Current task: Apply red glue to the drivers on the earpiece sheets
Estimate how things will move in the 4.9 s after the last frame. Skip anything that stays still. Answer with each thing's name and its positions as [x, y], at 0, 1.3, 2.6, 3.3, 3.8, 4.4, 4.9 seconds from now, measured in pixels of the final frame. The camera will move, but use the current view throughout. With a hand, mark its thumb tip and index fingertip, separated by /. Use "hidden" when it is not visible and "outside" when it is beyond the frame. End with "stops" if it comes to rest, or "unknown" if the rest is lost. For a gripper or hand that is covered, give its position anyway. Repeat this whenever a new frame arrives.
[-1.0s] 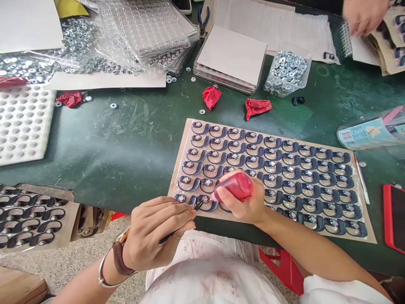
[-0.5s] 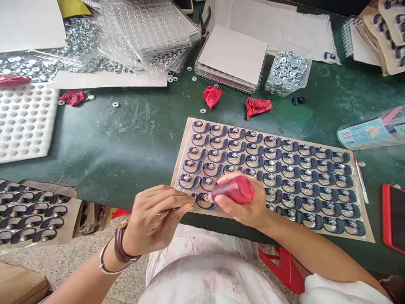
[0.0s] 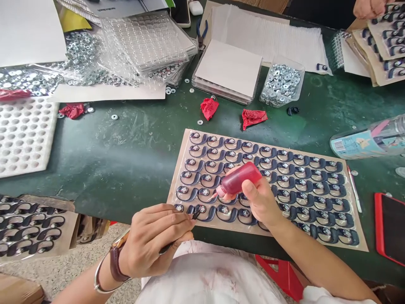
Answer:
red glue squeeze bottle: [240, 179] [231, 175] [230, 175] [235, 170] [229, 159] [233, 158] [231, 157]
black tweezers: [180, 230] [196, 226] [189, 216] [176, 200] [195, 201] [199, 204] [197, 201]
left hand: [187, 231]/[194, 227] [200, 228]/[205, 221] [195, 216]/[202, 211] [184, 197]/[191, 196] [200, 204]/[205, 197] stops
right hand: [242, 184]/[228, 184] [214, 179]/[218, 175] [215, 179]/[219, 180] [219, 181]/[222, 182] [215, 164]/[218, 163] [218, 161]/[222, 160] [217, 159]/[220, 164]

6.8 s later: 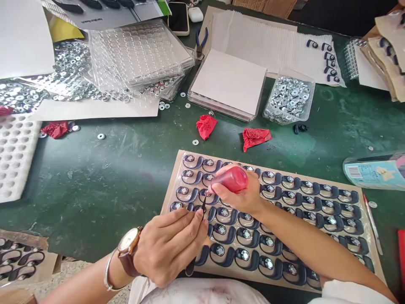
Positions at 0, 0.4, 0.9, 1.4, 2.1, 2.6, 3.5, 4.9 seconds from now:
red glue squeeze bottle: [230, 180] [236, 178] [234, 174] [236, 177] [244, 158] [233, 163] [238, 157] [245, 141]
black tweezers: [197, 235] [197, 234] [195, 230] [187, 213] [188, 209] [202, 209] [200, 203] [190, 189]
left hand: [202, 236]/[206, 227] [199, 236]/[206, 226] [196, 233]/[206, 221] [194, 212]/[203, 211] [193, 207]/[203, 204] [204, 212]/[210, 203] [202, 206]/[210, 198] [194, 188]/[203, 184]
right hand: [212, 186]/[217, 180] [218, 180]/[222, 176] [218, 177]/[221, 180] [219, 180]/[223, 187] [225, 166]/[230, 168] [214, 167]/[220, 164] [221, 157]/[225, 165] [225, 146]/[231, 151]

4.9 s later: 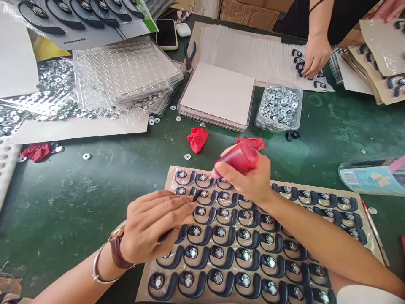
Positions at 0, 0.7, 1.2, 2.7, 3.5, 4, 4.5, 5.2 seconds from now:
red glue squeeze bottle: [237, 160] [223, 159] [225, 161] [225, 160] [255, 161] [251, 162] [254, 158] [257, 160]
black tweezers: [180, 215] [198, 212] [197, 212] [185, 193] [224, 206] [228, 212] [227, 208] [221, 202]
left hand: [185, 214]/[195, 209] [198, 218]/[206, 207] [198, 218]/[206, 207] [189, 192]/[200, 191] [230, 214]/[233, 204] [230, 220]/[237, 207] [229, 213]/[235, 205] [222, 207]/[230, 199]
right hand: [216, 167]/[223, 170] [206, 164]/[212, 164] [208, 164]/[213, 163] [210, 162]/[214, 167] [240, 164]/[241, 165] [235, 165]/[236, 163] [239, 159]/[241, 164] [242, 159]/[242, 166]

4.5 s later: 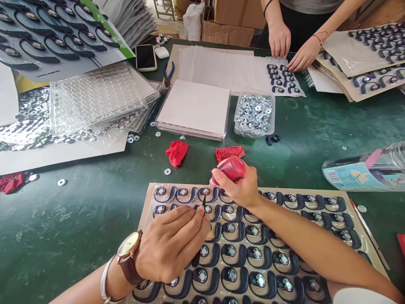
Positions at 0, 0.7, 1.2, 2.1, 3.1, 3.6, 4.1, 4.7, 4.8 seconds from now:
red glue squeeze bottle: [229, 170] [232, 171] [228, 177] [228, 194] [233, 188] [233, 190] [230, 192] [231, 218] [231, 218]
black tweezers: [200, 228] [194, 222] [182, 214] [198, 258] [194, 247] [186, 234] [169, 232] [196, 289] [196, 289]
left hand: [200, 234]/[210, 223] [194, 227]/[204, 217] [190, 208]/[200, 207] [200, 265]/[208, 248] [193, 253]/[205, 241] [192, 231]/[202, 229] [184, 231]/[192, 230] [201, 297]/[208, 277] [203, 300]/[208, 278]
right hand: [213, 173]/[218, 176] [215, 172]/[220, 178] [211, 180]/[215, 181] [210, 201]/[216, 196] [217, 189]/[222, 196] [215, 193]/[220, 196] [208, 206]/[220, 203] [211, 228]/[217, 217] [211, 228]/[217, 217]

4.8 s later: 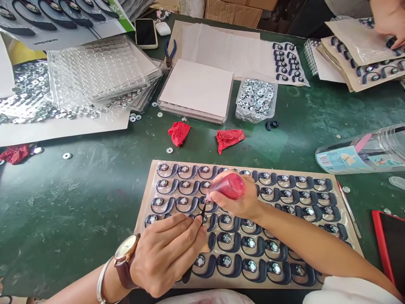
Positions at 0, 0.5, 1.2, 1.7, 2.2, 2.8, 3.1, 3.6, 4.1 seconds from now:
red glue squeeze bottle: [228, 187] [230, 183] [231, 180] [234, 182] [230, 185] [234, 139] [241, 137] stops
black tweezers: [196, 241] [195, 242] [194, 240] [190, 229] [177, 213] [167, 206] [206, 194] [232, 187] [229, 189]
left hand: [201, 247]/[206, 234] [197, 246]/[205, 232] [192, 250]/[204, 233] [191, 231]/[203, 225] [190, 209]/[197, 209] [176, 207]/[185, 189] [214, 216]/[202, 165] [215, 233]/[207, 202] [214, 233]/[207, 202]
right hand: [209, 195]/[215, 187] [212, 188]/[217, 183] [215, 183]/[218, 184] [217, 184]/[220, 189] [213, 190]/[217, 189] [241, 144]/[226, 131] [210, 195]/[210, 189] [218, 192]/[214, 191] [217, 194]/[212, 192]

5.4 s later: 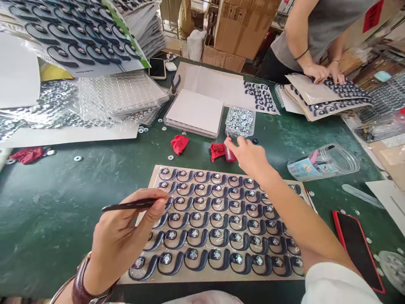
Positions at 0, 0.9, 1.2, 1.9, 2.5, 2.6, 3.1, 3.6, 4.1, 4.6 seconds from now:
red glue squeeze bottle: [230, 151] [226, 190] [220, 199] [218, 199] [218, 196] [218, 196] [223, 197] [218, 201] [224, 209] [216, 219]
black tweezers: [135, 204] [181, 263] [184, 260] [189, 261] [187, 260] [187, 259] [181, 248] [172, 230] [173, 287] [182, 288]
left hand: [164, 204]/[164, 200] [188, 251]/[197, 236] [191, 250]/[198, 236] [194, 249]/[200, 237] [193, 249]/[199, 236] [193, 249]/[199, 236] [192, 238]/[199, 230] [186, 225]/[192, 224] [188, 263]/[195, 254] [193, 271]/[197, 259]
right hand: [239, 150]/[228, 142] [219, 188]/[215, 193] [207, 206]/[209, 198] [205, 205]/[207, 202] [205, 201]/[208, 201] [205, 202]/[208, 202] [209, 200]/[212, 207] [205, 208]/[207, 207] [208, 216]/[211, 212] [200, 229]/[205, 222]

